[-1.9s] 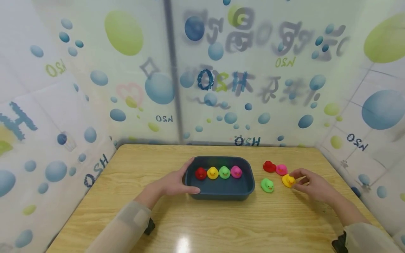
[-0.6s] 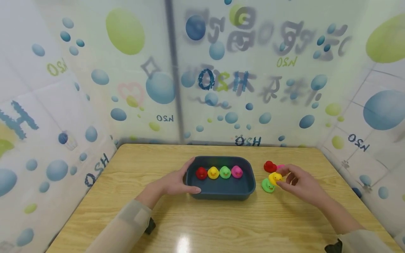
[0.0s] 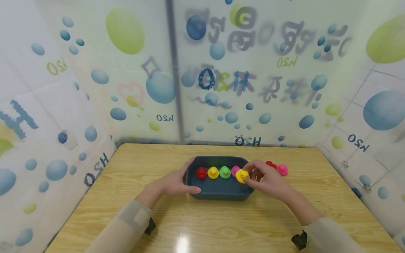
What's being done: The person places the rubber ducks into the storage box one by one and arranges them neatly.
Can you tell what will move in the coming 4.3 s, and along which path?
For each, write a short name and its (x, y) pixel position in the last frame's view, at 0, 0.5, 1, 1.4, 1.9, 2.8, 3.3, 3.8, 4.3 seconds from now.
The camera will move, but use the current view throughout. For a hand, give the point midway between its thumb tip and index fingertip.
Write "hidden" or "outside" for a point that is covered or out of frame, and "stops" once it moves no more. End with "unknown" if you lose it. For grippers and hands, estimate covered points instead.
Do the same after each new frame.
yellow rubber duck: (242, 176) (216, 178) (203, 184) stops
right hand: (241, 177) (214, 179) (200, 185) (198, 184) (198, 182) (211, 182) (230, 180) (248, 179) (265, 183)

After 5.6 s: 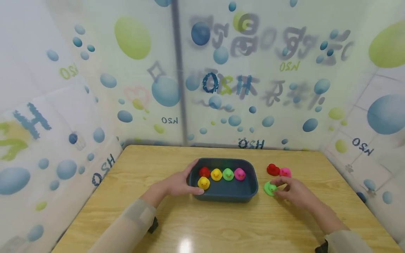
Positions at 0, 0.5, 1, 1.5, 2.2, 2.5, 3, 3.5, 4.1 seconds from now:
green rubber duck: (270, 188) (270, 189) (268, 174) (233, 174) (221, 179) (221, 183) (220, 185) stops
right hand: (269, 189) (268, 190) (265, 176) (231, 174) (218, 179) (217, 182) stops

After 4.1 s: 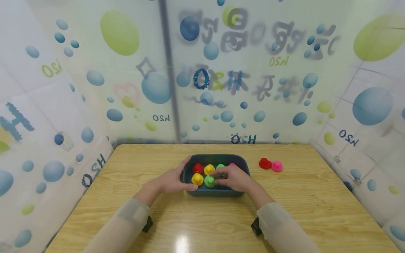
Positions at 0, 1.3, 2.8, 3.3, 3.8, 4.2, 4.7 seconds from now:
pink rubber duck: (277, 167) (277, 167) (276, 168) (276, 174) (274, 178) (269, 173) (251, 168)
right hand: (209, 180) (244, 164) (274, 170) (273, 176) (271, 180) (266, 174) (250, 169)

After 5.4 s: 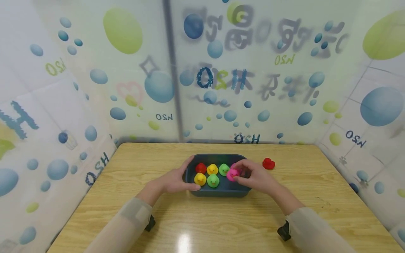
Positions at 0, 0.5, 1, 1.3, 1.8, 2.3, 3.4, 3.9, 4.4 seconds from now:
pink rubber duck: (233, 175) (227, 179) stops
right hand: (230, 175) (224, 179) (223, 181) (223, 181) (223, 180) (223, 180) (241, 161) (260, 158) (263, 163)

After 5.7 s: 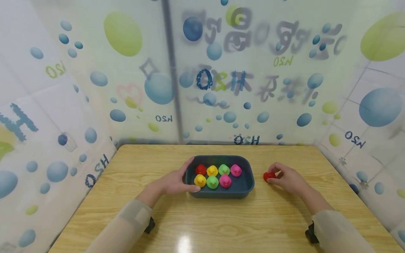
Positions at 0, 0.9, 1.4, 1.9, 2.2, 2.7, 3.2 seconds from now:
red rubber duck: (269, 176) (267, 175) (252, 172) (242, 175) (240, 179) (238, 182) (238, 181)
right hand: (265, 178) (263, 175) (249, 173) (239, 177) (237, 179) (234, 183) (234, 183)

